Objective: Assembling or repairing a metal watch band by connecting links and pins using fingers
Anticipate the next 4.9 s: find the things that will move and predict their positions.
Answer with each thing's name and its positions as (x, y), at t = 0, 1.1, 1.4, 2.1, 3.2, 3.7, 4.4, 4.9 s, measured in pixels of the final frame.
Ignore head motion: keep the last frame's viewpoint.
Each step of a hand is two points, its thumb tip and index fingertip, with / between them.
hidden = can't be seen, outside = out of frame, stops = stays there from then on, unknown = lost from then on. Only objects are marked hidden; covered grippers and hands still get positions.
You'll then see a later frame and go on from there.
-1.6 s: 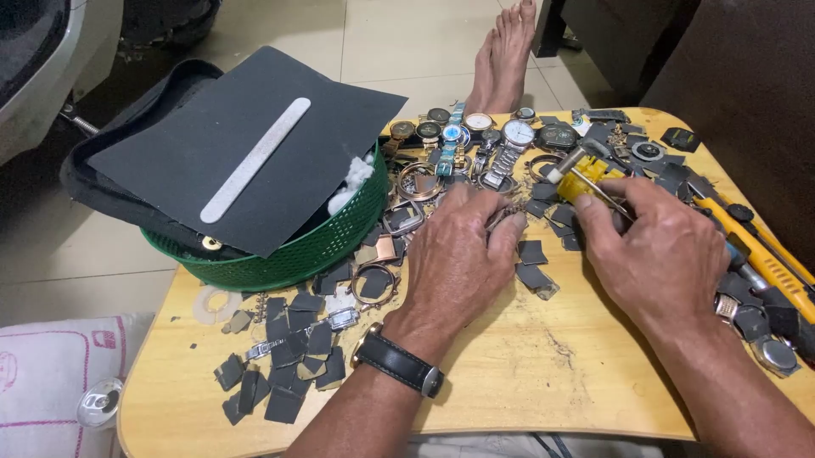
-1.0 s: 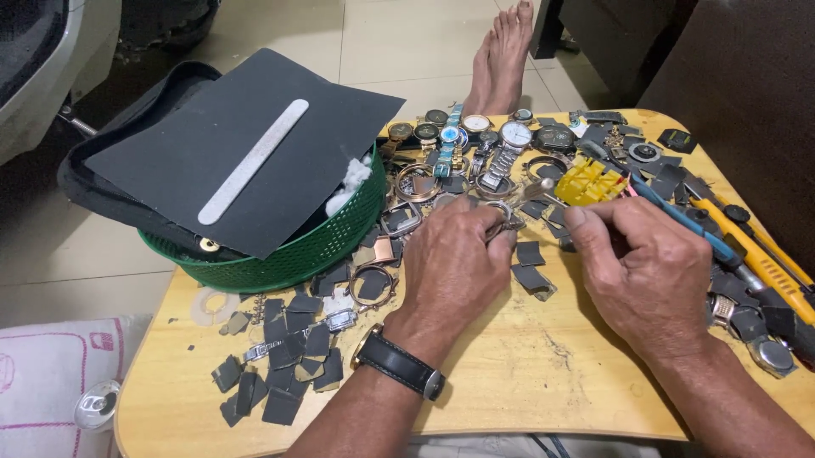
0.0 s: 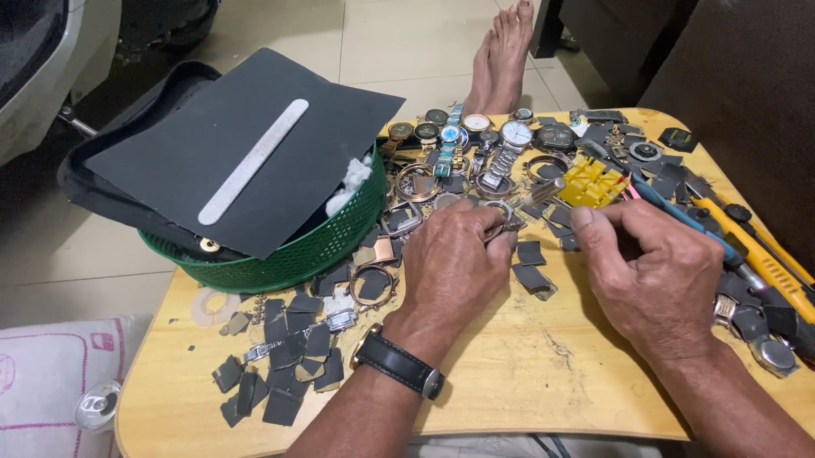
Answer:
small metal hammer: (568, 207) (565, 208) (568, 208) (562, 209) (547, 218) (556, 217) (575, 207) (552, 210)
rectangular silver watch with metal link band: (502, 221) (502, 222) (503, 222) (502, 223) (504, 225) (501, 222) (531, 227) (517, 236)
left hand: (504, 238)/(500, 234) (504, 239)/(497, 241) (506, 237)/(500, 229) (505, 239)/(499, 238) (500, 239)/(504, 226) (503, 240)/(497, 243) (520, 224)/(519, 257) (529, 256)/(519, 214)
right hand: (588, 215)/(591, 229) (588, 216)/(591, 238) (587, 216)/(592, 233) (576, 216)/(582, 236) (571, 227)/(577, 252) (576, 226)/(582, 246) (570, 226)/(569, 226) (545, 222)/(551, 244)

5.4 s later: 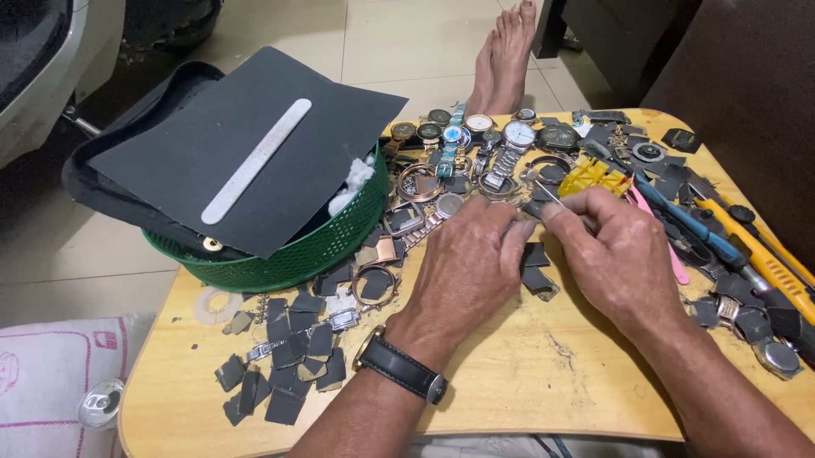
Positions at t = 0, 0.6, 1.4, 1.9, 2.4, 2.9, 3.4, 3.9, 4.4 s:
small metal hammer: (558, 202) (581, 204) (565, 218) (557, 225) (592, 214) (684, 309) stops
rectangular silver watch with metal link band: (522, 219) (505, 223) (506, 225) (504, 224) (495, 214) (500, 221) (506, 225) (517, 227) (496, 212)
left hand: (524, 227)/(517, 236) (514, 234)/(509, 234) (515, 237)/(510, 235) (513, 236)/(512, 231) (498, 221)/(501, 216) (513, 235)/(510, 213) (515, 229)/(515, 220) (529, 250)/(525, 217) (518, 221)/(492, 188)
right hand: (554, 215)/(557, 223) (592, 222)/(593, 216) (575, 237)/(574, 240) (570, 246)/(566, 246) (613, 226)/(620, 219) (530, 216)/(525, 186) (536, 210)/(528, 229) (542, 226)/(536, 202) (575, 202)/(575, 185)

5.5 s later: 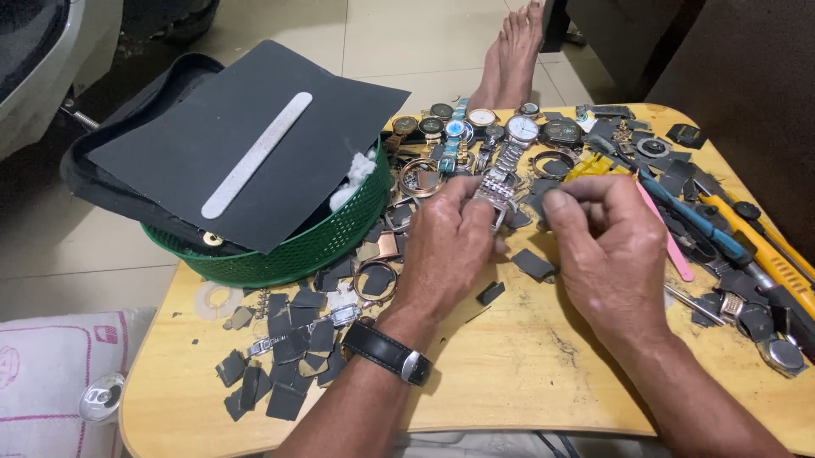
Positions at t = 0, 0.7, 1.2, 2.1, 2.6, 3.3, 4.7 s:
rectangular silver watch with metal link band: (494, 201) (524, 219) (524, 222) (519, 210) (524, 218) (500, 205) (520, 218)
small dark sandpaper piece: (542, 204) (537, 187) (535, 187) (548, 198) (545, 196) (540, 193) (546, 205)
left hand: (482, 206)/(495, 188) (511, 222)/(521, 217) (514, 221)/(522, 214) (506, 213)/(519, 209) (515, 220)/(521, 211) (486, 203)/(496, 197) (504, 217)/(510, 215)
right hand: (555, 203)/(559, 196) (543, 194)/(548, 175) (540, 195)/(550, 182) (534, 206)/(536, 177) (541, 192)/(548, 179) (553, 202)/(557, 181) (529, 217)/(531, 184)

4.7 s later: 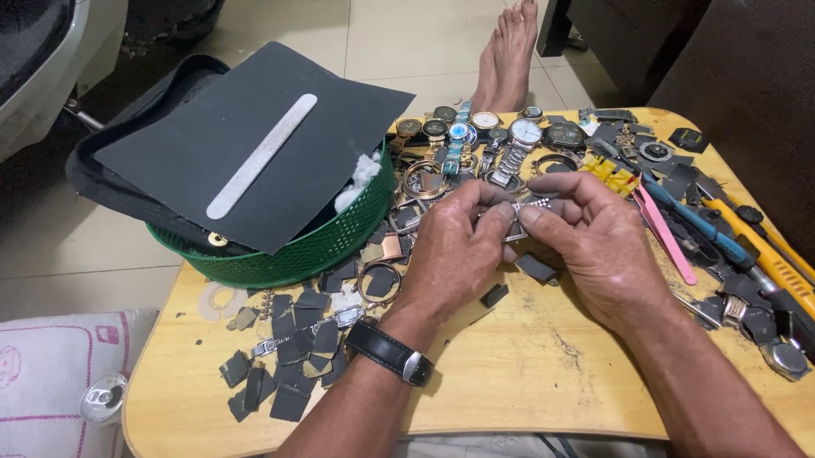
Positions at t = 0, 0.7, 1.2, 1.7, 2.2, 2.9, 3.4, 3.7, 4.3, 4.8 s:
rectangular silver watch with metal link band: (523, 216) (516, 211) (528, 216) (522, 216) (530, 218) (520, 215) (525, 218) (518, 214) (523, 199) (519, 205)
left hand: (507, 215)/(513, 213) (503, 204)/(511, 206) (504, 205)/(517, 208) (498, 203)/(517, 209) (505, 205)/(518, 213) (498, 203)/(510, 211) (502, 206)/(514, 213) (497, 202)/(508, 211) stops
right hand: (533, 216)/(534, 182) (524, 221)/(523, 204) (534, 191)/(545, 175) (531, 204)/(549, 177) (542, 183)/(552, 172) (530, 193)/(542, 174) (539, 188)/(550, 177) (531, 189)/(548, 175) (530, 197)/(550, 171) (545, 184)/(556, 170)

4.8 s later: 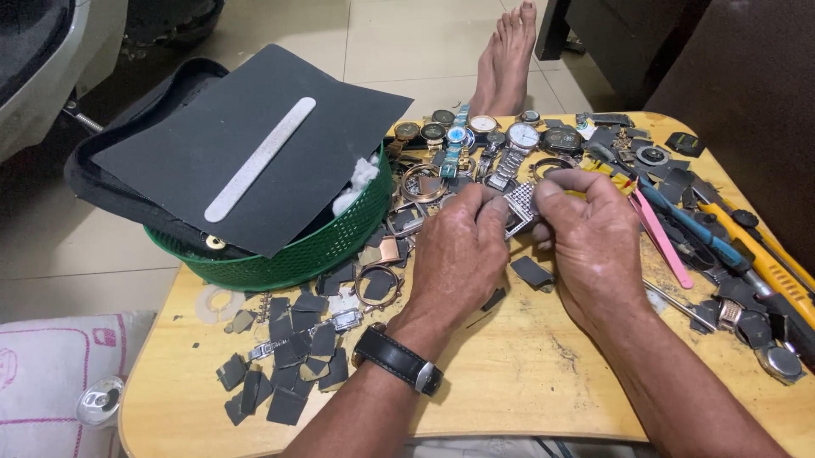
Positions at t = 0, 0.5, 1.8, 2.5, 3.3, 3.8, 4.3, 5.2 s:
rectangular silver watch with metal link band: (517, 210) (518, 226) (517, 214) (519, 223) (521, 221) (518, 214) (513, 210) (518, 226)
right hand: (543, 189)/(554, 175) (519, 190)/(540, 178) (522, 195)/(537, 170) (539, 198)/(551, 181) (547, 189)/(562, 181) (525, 206)/(544, 181) (531, 195)/(556, 173) (522, 192)/(550, 174)

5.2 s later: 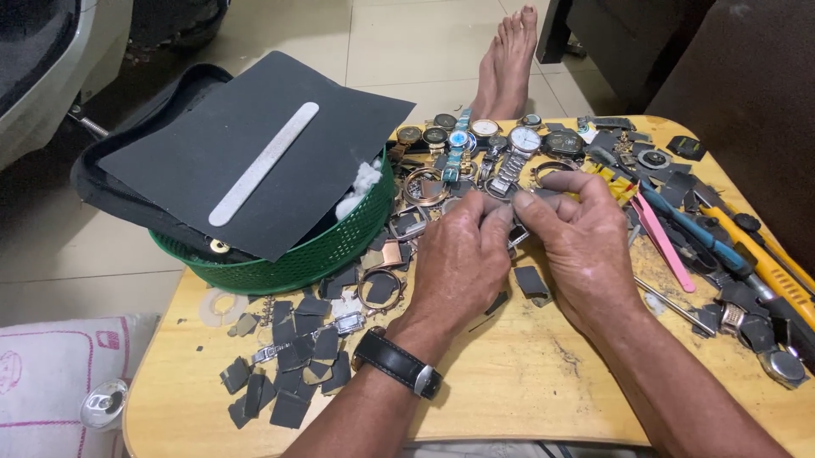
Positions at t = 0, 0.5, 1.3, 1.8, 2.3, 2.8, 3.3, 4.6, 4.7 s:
rectangular silver watch with metal link band: (517, 229) (521, 225) (517, 228) (513, 216) (511, 216) (520, 225) (499, 211) (519, 216) (521, 219)
left hand: (497, 209)/(507, 222) (500, 213)/(508, 226) (496, 211)/(505, 224) (488, 209)/(501, 223) (486, 205)/(502, 217) (496, 209)/(510, 222) (471, 199)/(490, 203) (500, 213)/(514, 205) (503, 214)/(514, 210)
right hand: (521, 196)/(549, 177) (535, 193)/(550, 178) (525, 187)/(548, 178) (522, 208)/(543, 175) (522, 194)/(543, 174) (531, 194)/(548, 183) (553, 197)/(565, 187) (525, 221)/(529, 198) (527, 221)/(533, 200)

